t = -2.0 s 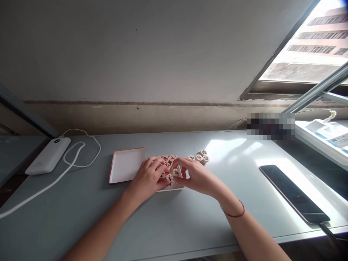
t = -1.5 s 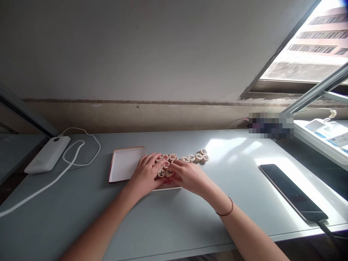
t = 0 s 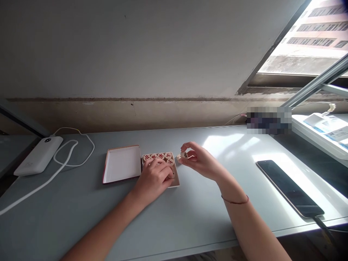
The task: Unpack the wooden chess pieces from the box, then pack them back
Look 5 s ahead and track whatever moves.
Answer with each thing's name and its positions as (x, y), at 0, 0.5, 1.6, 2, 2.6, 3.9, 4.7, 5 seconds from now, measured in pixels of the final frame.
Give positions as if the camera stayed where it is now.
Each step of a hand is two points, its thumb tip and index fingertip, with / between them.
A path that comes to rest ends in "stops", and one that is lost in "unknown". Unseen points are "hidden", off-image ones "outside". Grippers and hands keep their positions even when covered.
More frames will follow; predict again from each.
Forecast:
round wooden chess piece: (185, 155) (182, 158) (172, 170) (179, 162) (172, 173) hidden hidden (171, 170)
round wooden chess piece: (180, 157) (180, 157) (180, 157) (180, 157) (180, 157) (163, 166) (158, 179) (148, 184)
left hand: (170, 176)/(171, 179) (174, 179)/(171, 179) (167, 175)/(167, 172) (174, 177)/(175, 175) (155, 177)/(158, 161) (160, 173)/(165, 164) (148, 192)/(148, 184) (145, 193)/(149, 175)
right hand: (180, 158)/(182, 155) (179, 163)/(179, 159) (179, 171)/(170, 177) (180, 165)/(172, 162) (175, 176)/(170, 175) (162, 167)/(164, 162) (160, 185)/(152, 180) (150, 190)/(149, 189)

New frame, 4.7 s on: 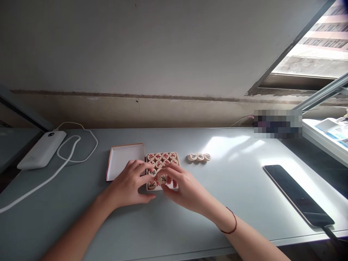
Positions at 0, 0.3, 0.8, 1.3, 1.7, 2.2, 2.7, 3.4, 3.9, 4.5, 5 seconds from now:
round wooden chess piece: (163, 179) (152, 184) (152, 184) (152, 184) (152, 184) (152, 184) (152, 184) hidden hidden hidden hidden
round wooden chess piece: (192, 157) (192, 157) (191, 158) (173, 174) (176, 170) (162, 183) stops
round wooden chess piece: (200, 157) (200, 157) (200, 157) (200, 157) (200, 157) (200, 157) (200, 157) (197, 157) (177, 167) (179, 172) (171, 181)
left hand: (152, 192)/(153, 183) (149, 193)/(153, 174) (157, 182)/(160, 172) (166, 181)/(170, 169) (162, 185)/(161, 186) (159, 188)/(161, 178) (160, 189)/(163, 176) (167, 176)/(173, 168) (170, 176)/(173, 171) (170, 191)/(173, 181) (168, 189)/(170, 176)
right hand: (165, 185)/(157, 180) (154, 190)/(154, 189) (194, 161)/(187, 156) (166, 180)/(168, 176) (174, 175)/(172, 172) (169, 186)/(167, 182) (178, 170)/(177, 167) (198, 158)/(193, 160) (175, 170)/(175, 166) (180, 177)/(173, 173) (172, 184)/(170, 185)

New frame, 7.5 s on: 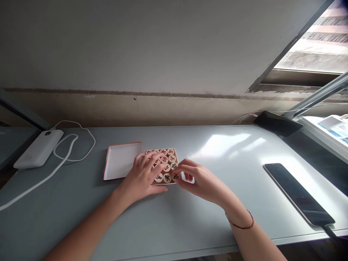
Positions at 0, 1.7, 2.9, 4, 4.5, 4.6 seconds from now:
printed chess box lid: (123, 160) (162, 165) (162, 158) stops
left hand: (166, 184)/(163, 168) (145, 165)/(144, 158) (140, 142)/(140, 144) stops

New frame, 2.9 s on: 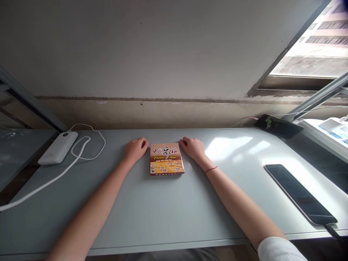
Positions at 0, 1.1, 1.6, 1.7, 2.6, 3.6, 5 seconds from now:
printed chess box lid: (166, 158) (166, 158) (166, 158) (166, 158) (166, 158) (158, 152) (134, 160)
left hand: (146, 143)/(146, 145) (146, 144)/(146, 147) (146, 144)/(146, 147) (146, 144)/(146, 147) (147, 142)/(147, 146) (157, 140)/(163, 136) (142, 143)/(142, 147)
right hand: (182, 141)/(184, 147) (182, 142)/(185, 148) (182, 143)/(185, 149) (182, 143)/(185, 149) (182, 143)/(185, 149) (171, 148)/(167, 132) (178, 149)/(174, 147)

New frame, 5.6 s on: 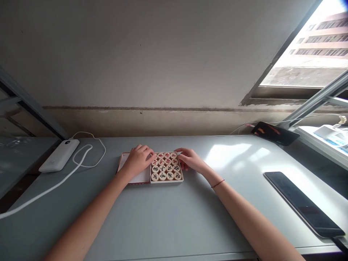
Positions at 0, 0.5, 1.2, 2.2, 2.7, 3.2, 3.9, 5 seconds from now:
round wooden chess piece, red character: hidden hidden hidden (154, 157) (170, 155) (181, 149) (183, 148) (183, 147)
round wooden chess piece, red character: hidden hidden hidden hidden (164, 153) (162, 153) (149, 155) hidden
left hand: (153, 155)/(153, 156) (155, 156)/(153, 158) (154, 156)/(151, 163) (155, 159)/(156, 158) (166, 154)/(165, 153) (164, 157)/(164, 149) (150, 154)/(151, 151) (151, 155)/(152, 157)
right hand: (177, 157)/(172, 154) (178, 157)/(172, 154) (177, 158)/(171, 154) (178, 157)/(172, 155) (168, 158)/(166, 152) (176, 151)/(175, 148) (183, 151)/(182, 148) (186, 150)/(184, 149)

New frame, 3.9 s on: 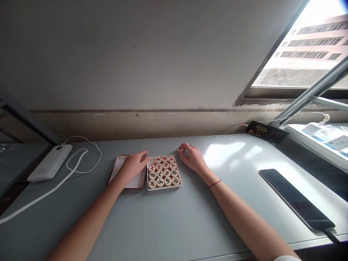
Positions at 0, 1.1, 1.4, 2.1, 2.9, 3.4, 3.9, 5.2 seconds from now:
round wooden chess piece, red character: hidden hidden hidden hidden (159, 155) (190, 142) (186, 146) (186, 146)
left hand: (147, 157)/(149, 154) (148, 157)/(149, 160) (148, 157)/(149, 160) (155, 157)/(151, 165) (160, 156)/(159, 158) (157, 150)/(155, 146) (166, 160)/(166, 154) (153, 155)/(153, 159)
right hand: (181, 152)/(180, 150) (183, 151)/(182, 150) (184, 151)/(182, 150) (182, 148)/(181, 146) (172, 156)/(170, 152) (188, 145)/(187, 140) (166, 160)/(166, 155) (185, 148)/(183, 146)

